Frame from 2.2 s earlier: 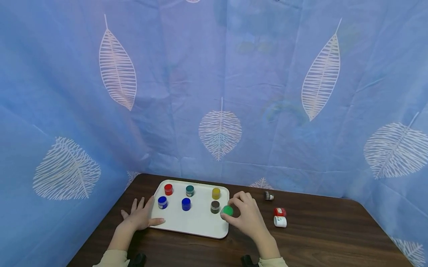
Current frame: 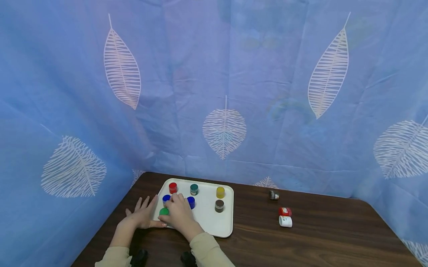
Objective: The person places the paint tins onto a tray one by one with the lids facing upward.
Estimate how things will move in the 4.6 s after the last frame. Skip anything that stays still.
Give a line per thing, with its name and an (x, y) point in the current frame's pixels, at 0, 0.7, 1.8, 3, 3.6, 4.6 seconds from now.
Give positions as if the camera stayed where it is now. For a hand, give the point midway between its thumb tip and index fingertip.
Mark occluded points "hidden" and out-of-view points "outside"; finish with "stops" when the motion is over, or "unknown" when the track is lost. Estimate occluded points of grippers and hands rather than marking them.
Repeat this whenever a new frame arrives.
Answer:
right hand: (167, 213) (164, 211) (225, 199) (301, 209) (293, 216) (291, 220)

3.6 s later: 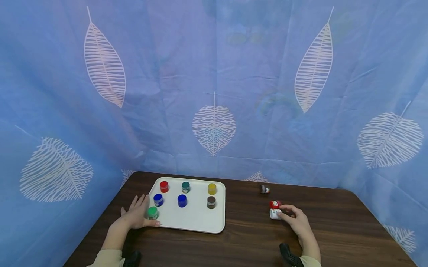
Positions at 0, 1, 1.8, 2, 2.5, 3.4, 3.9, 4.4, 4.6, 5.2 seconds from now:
white paint tin: (276, 214) (275, 214) (277, 207) (276, 204) (272, 197) (241, 192) (214, 201) (194, 213) (187, 217) (178, 215)
right hand: (283, 209) (281, 213) (282, 206) (282, 203) (277, 196) (244, 193) (216, 202) (195, 215) (189, 218) (180, 216)

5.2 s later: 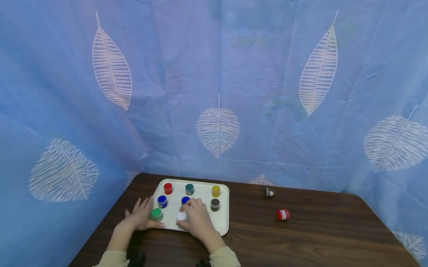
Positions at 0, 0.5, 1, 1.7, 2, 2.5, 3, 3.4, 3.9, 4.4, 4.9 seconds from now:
right hand: (184, 218) (183, 217) (191, 206) (232, 188) (250, 187) (281, 196) (293, 206) (290, 208) (289, 214) (286, 215) (285, 210)

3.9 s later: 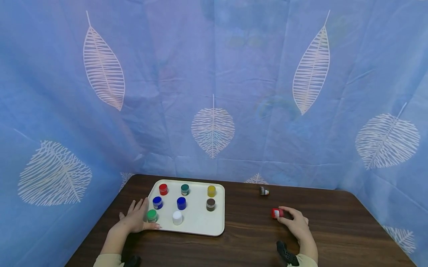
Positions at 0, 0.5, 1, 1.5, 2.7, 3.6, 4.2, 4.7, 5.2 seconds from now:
red paint tin: (278, 213) (275, 213) (274, 210) (269, 205) (234, 197) (208, 207) (201, 216) (197, 217) (197, 218)
right hand: (284, 212) (281, 214) (280, 209) (275, 203) (236, 198) (210, 209) (204, 216) (200, 218) (205, 210)

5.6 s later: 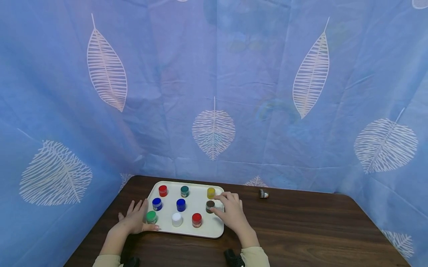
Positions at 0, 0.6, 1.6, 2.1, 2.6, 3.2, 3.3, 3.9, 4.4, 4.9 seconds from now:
brown paint tin: (263, 194) (263, 194) (263, 194) (264, 194) (266, 197) (277, 203) (277, 203) (272, 202) (262, 196) (249, 191)
right hand: (217, 204) (244, 196) (269, 195) (268, 194) (268, 197) (280, 204) (280, 204) (272, 203) (264, 197) (250, 192)

